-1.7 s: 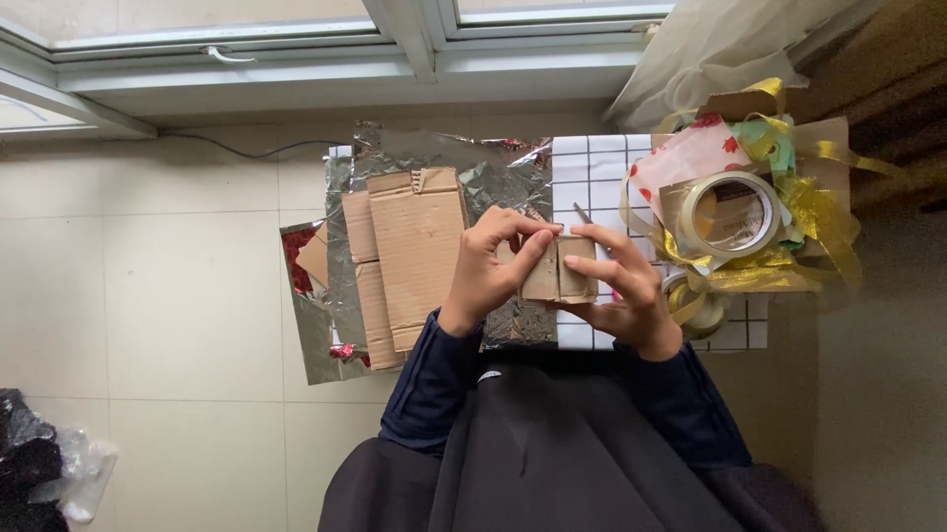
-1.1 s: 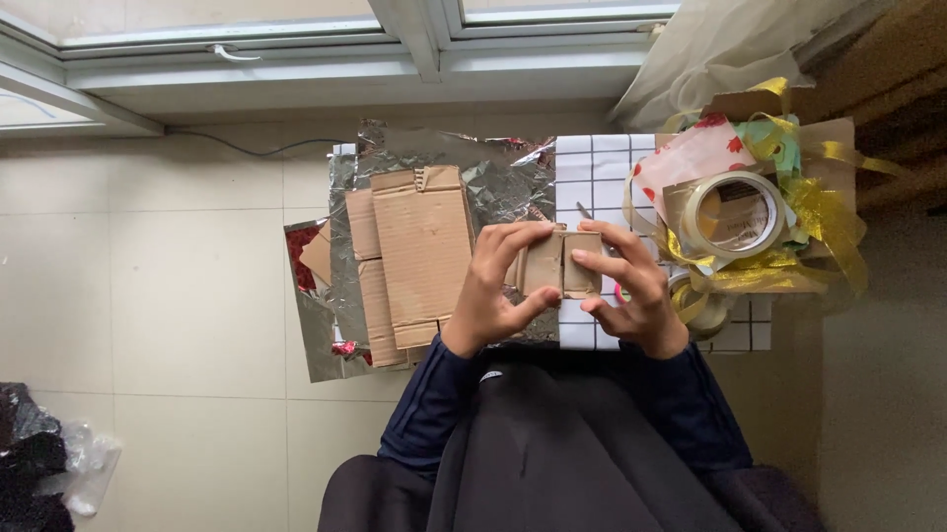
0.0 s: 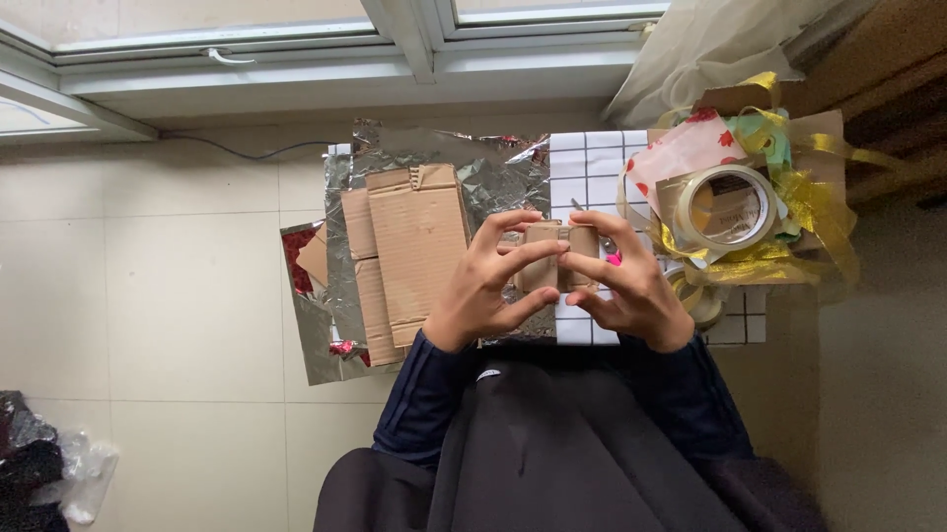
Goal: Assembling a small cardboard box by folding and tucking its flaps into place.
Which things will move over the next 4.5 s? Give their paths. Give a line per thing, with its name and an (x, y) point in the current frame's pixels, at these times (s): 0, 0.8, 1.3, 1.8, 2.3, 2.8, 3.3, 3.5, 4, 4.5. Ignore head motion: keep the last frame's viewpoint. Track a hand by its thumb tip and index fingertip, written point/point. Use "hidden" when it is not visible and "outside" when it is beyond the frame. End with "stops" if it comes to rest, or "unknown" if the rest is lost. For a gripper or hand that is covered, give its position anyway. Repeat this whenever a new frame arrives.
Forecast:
left hand: (564, 295)/(568, 241) (520, 278)/(514, 248) (521, 286)/(523, 231) (527, 279)/(538, 244) (531, 294)/(543, 221) (521, 332)/(544, 228) (559, 327)/(544, 232) (557, 318)/(537, 234) (567, 320)/(534, 232) (568, 317)/(513, 235)
right hand: (560, 302)/(551, 256) (613, 286)/(603, 239) (607, 295)/(599, 241) (596, 289)/(600, 250) (594, 293)/(589, 223) (582, 308)/(577, 223) (565, 324)/(574, 224) (561, 314)/(570, 231) (567, 313)/(591, 212) (569, 299)/(597, 234)

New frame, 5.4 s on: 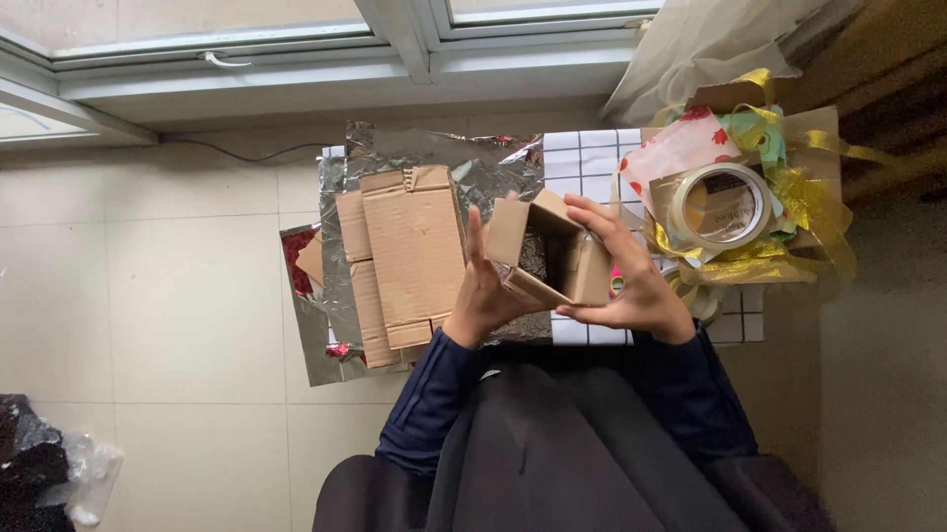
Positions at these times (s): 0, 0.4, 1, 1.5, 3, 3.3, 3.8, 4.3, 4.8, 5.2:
left hand: (566, 294)/(468, 211) (567, 290)/(501, 208) (573, 312)/(525, 207) (576, 303)/(549, 206) (575, 314)/(538, 204) (575, 310)/(531, 205) (567, 300)/(494, 213) (564, 301)/(551, 219) (552, 293)/(553, 227) (552, 292)/(558, 228)
right hand: (551, 317)/(564, 210) (561, 305)/(572, 206) (565, 302)/(563, 212) (566, 302)/(563, 204) (561, 312)/(572, 206) (560, 314)/(573, 209) (575, 313)/(627, 200) (601, 314)/(594, 201) (575, 280)/(559, 218) (573, 277)/(575, 200)

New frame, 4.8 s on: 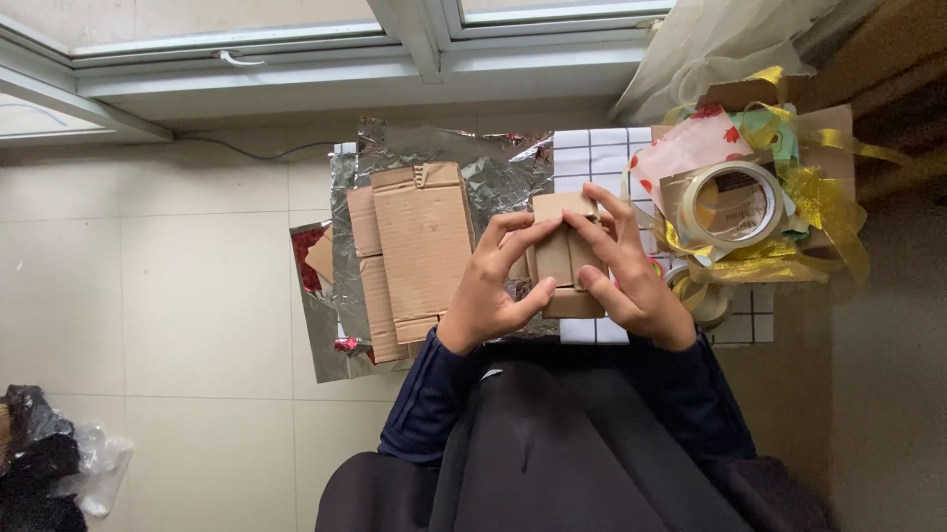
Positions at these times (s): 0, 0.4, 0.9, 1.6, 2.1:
left hand: (556, 286)/(559, 220) (556, 285)/(564, 221) (561, 279)/(558, 224) (571, 338)/(557, 237) (566, 255)/(557, 246)
right hand: (580, 274)/(565, 211) (578, 270)/(581, 194) (580, 284)/(599, 212) (596, 336)/(593, 238) (582, 268)/(593, 243)

